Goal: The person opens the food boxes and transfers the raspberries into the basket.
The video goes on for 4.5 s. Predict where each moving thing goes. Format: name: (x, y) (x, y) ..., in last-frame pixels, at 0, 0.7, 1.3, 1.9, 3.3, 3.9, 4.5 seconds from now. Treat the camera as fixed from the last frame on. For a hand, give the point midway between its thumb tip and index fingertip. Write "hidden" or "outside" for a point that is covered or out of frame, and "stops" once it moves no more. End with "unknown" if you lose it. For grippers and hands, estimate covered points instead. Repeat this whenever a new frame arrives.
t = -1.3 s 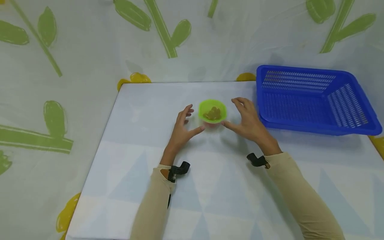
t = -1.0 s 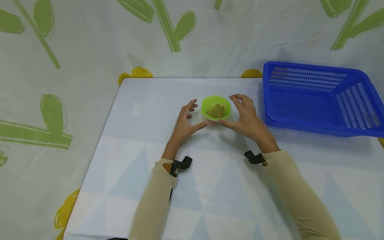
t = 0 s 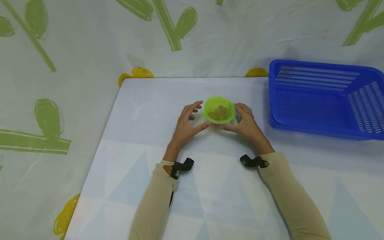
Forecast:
green plastic lid: (219, 110) (219, 110) (220, 109) (219, 108) (192, 100) (188, 104) (188, 106)
left hand: (205, 112) (204, 116) (205, 116) (203, 116) (184, 109) (181, 110) (179, 111)

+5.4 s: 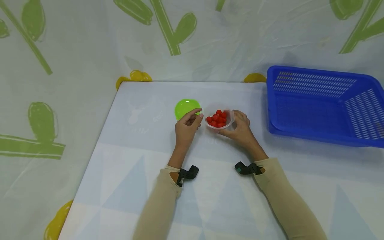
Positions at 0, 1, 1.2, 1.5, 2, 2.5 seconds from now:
right hand: (221, 122) (226, 116) (221, 118) (216, 121) (214, 126) (214, 122)

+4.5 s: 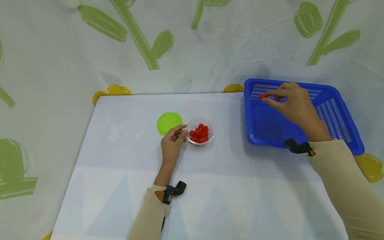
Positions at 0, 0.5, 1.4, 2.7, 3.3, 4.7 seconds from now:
red raspberry: (263, 97) (259, 97) (253, 103) hidden (252, 104) (252, 104)
right hand: (267, 99) (261, 99) (253, 105) (227, 111) (201, 129) (214, 120)

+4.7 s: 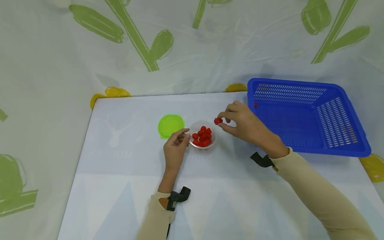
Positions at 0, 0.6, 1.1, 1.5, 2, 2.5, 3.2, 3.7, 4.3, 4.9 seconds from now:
red raspberry: (218, 121) (253, 96) (263, 95) (262, 98) (261, 101) (260, 103) hidden hidden (261, 103) (261, 103)
right hand: (218, 124) (254, 99) (265, 98) (263, 101) (262, 103) (260, 105) (260, 100) (245, 105) (215, 123) (205, 131)

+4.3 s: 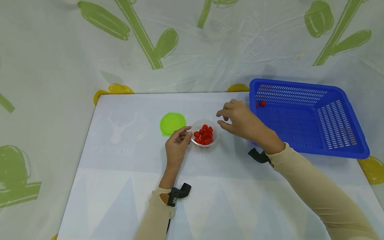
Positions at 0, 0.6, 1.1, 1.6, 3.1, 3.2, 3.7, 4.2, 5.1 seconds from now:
red raspberry: hidden hidden hidden (204, 128) (272, 97) (273, 97) (272, 100) (272, 102) (268, 103)
right hand: (217, 122) (207, 130) (205, 127) (205, 127) (273, 100) (274, 99) (272, 103) stops

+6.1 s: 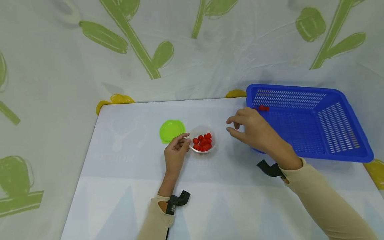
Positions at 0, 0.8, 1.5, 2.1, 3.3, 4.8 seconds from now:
red raspberry: hidden hidden hidden (199, 137) (239, 120) (275, 106)
right hand: (227, 129) (202, 140) (200, 139) (199, 137) (243, 124) (275, 106)

